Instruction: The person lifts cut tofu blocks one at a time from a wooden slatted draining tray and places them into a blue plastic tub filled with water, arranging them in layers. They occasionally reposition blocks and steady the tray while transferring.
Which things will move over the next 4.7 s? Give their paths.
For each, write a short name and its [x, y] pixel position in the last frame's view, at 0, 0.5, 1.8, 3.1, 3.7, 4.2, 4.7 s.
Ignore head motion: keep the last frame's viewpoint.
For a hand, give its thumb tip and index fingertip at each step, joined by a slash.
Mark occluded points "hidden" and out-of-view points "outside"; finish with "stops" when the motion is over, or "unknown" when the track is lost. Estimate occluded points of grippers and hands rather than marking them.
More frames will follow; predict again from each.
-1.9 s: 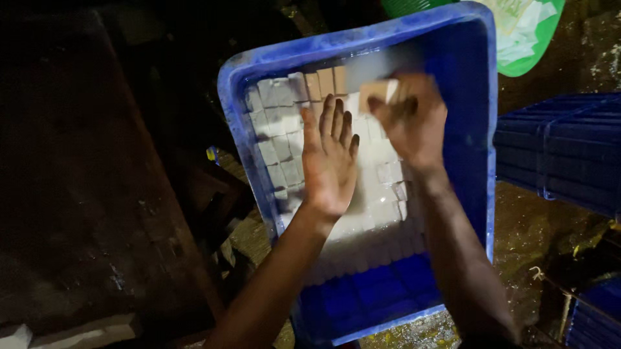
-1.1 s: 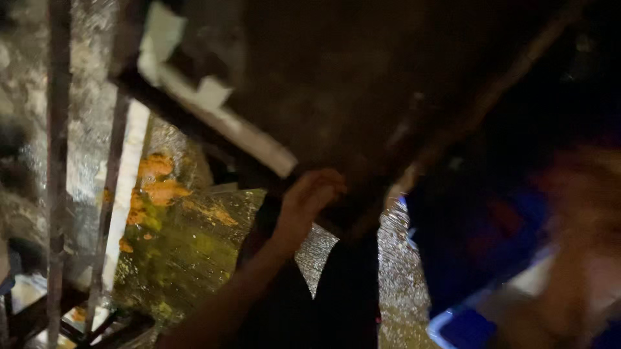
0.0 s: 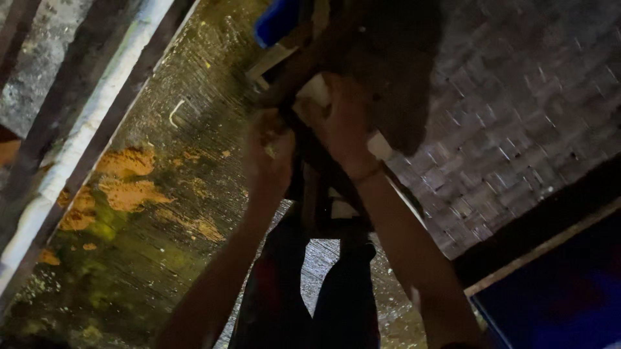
handful of white tofu blocks: [316, 92] outside hidden hidden hidden hidden hidden
handful of white tofu blocks: hidden [318, 114] [318, 114] [353, 147] outside outside hidden
left hand: [288, 136]/[276, 117] [380, 173]/[372, 151] [361, 259]/[352, 248] [302, 275]/[288, 266] [296, 245]/[284, 231] [317, 251]/[305, 235] [305, 274]/[289, 262]
right hand: [304, 98]/[318, 68] outside [379, 151]/[379, 120] [360, 169]/[334, 135] outside outside unknown

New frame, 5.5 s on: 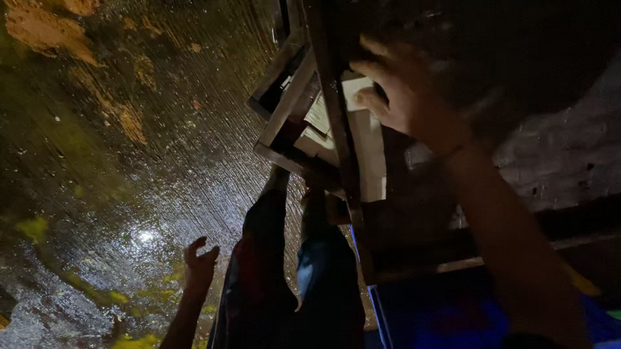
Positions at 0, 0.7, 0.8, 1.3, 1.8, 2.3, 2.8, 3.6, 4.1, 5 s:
dark wooden draining tray with woven base: [505, 97] [505, 97] [505, 97] [505, 97] [505, 97] [505, 97] [505, 97] [505, 97] [505, 97] [511, 108]
handful of white tofu blocks: [360, 99] [369, 137] [373, 129] [315, 165] [310, 183] [317, 200] [382, 235] outside [371, 339] hidden
handful of white tofu blocks: [372, 174] [372, 174] [372, 174] [369, 173] [365, 181] [363, 211] outside hidden hidden hidden
left hand: [217, 247]/[205, 235] [287, 201]/[288, 179] [312, 194]/[306, 170] [288, 163]/[308, 143] [285, 179]/[308, 153] [283, 200]/[306, 174] [379, 214]/[395, 215] outside [372, 347]/[378, 340] [354, 36]/[332, 2]
right hand: [363, 105]/[365, 73] [357, 163]/[352, 109] [359, 163]/[356, 105] [362, 159]/[358, 135] [367, 194]/[357, 162] [358, 228]/[350, 194] outside outside [366, 348]/[372, 329] [405, 261]/[403, 259]

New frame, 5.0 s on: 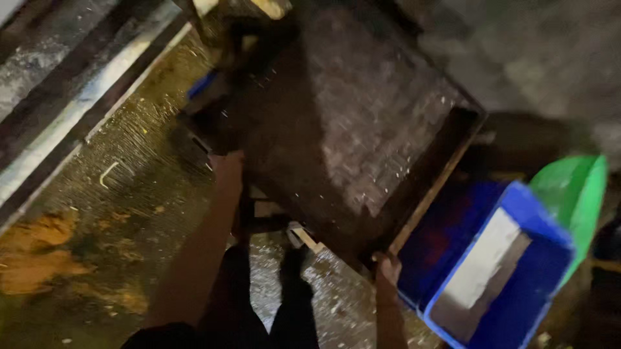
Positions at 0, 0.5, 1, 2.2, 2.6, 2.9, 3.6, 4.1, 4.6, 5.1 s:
dark wooden draining tray with woven base: [340, 126] outside outside outside outside outside hidden hidden hidden hidden
wooden tray of cut tofu: hidden hidden hidden hidden hidden hidden hidden [312, 115] [312, 115] [294, 124]
left hand: [240, 147]/[220, 140] outside outside outside outside outside outside outside [132, 332]/[123, 303] [280, 217]/[249, 205]

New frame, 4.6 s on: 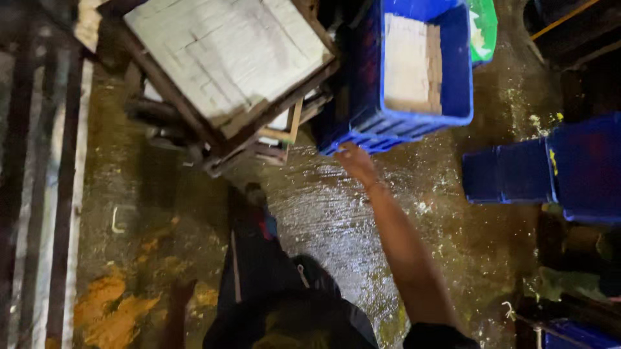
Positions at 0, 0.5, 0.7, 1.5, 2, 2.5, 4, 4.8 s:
wooden tray of cut tofu: [228, 53] [221, 72] [221, 80] [221, 128] [218, 133] [211, 134] [217, 137] [217, 137]
handful of white tofu blocks: hidden hidden hidden [261, 26] [264, 27] [267, 40] [268, 106] [281, 100]
handful of white tofu blocks: hidden hidden hidden [272, 57] [272, 57] [272, 57] [283, 79] [321, 85]
left hand: [203, 277]/[184, 267] [254, 134]/[225, 140] [247, 135]/[218, 148] [192, 178]/[169, 196] [195, 178]/[175, 202] [197, 180]/[173, 201] [256, 111]/[255, 104] [267, 100]/[271, 93]
right hand: [327, 145]/[335, 136] [311, 33]/[323, 17] [315, 47]/[321, 45] [235, 1]/outside [256, 33]/[247, 11] [266, 56]/[252, 31] [287, 87]/[281, 74] [327, 88]/[317, 66]

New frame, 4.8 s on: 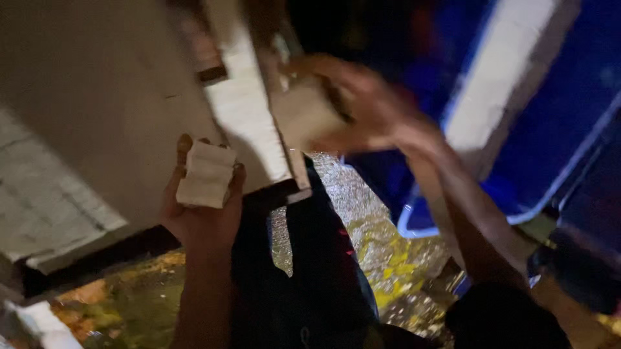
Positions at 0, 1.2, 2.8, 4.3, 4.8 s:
handful of white tofu blocks: [207, 174] [486, 182] hidden hidden hidden
handful of white tofu blocks: [306, 111] [383, 188] hidden hidden hidden
handful of white tofu blocks: hidden hidden hidden [139, 80] [132, 126]
handful of white tofu blocks: hidden hidden [214, 10] [207, 1] [227, 42]
left hand: [171, 176]/[185, 135] [472, 150]/[464, 144] [200, 255]/[182, 247] [100, 90]/[96, 48] [93, 132]/[97, 100]
right hand: [317, 151]/[298, 78] [472, 194]/[480, 172] unknown

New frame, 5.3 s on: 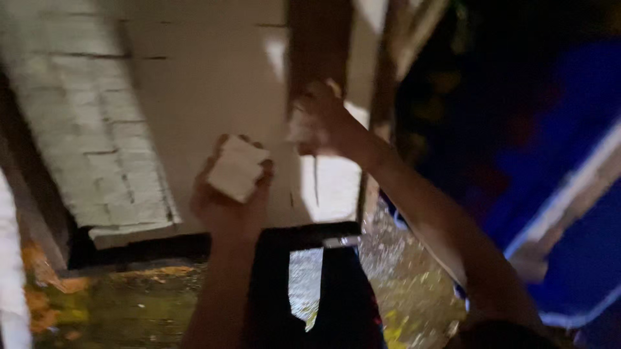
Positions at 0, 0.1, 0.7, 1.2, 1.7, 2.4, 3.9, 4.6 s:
handful of white tofu blocks: [238, 169] [235, 177] [433, 250] [523, 277] [463, 238] hidden hidden hidden
handful of white tofu blocks: [304, 124] [295, 118] [430, 224] hidden hidden hidden hidden hidden
handful of white tofu blocks: hidden hidden hidden hidden hidden [309, 125] [297, 205] [280, 221]
left hand: [204, 161]/[224, 136] [203, 168]/[224, 143] [411, 239]/[438, 224] [518, 248]/[521, 220] [462, 278]/[468, 237] [249, 245]/[253, 226] [273, 199]/[286, 181] [256, 217]/[270, 195]
right hand: [295, 153]/[290, 108] [296, 149]/[292, 114] [458, 238]/[460, 226] [528, 303]/[546, 262] [472, 240]/[474, 220] [299, 136]/[300, 120] [328, 142]/[328, 114] [326, 180]/[329, 149]

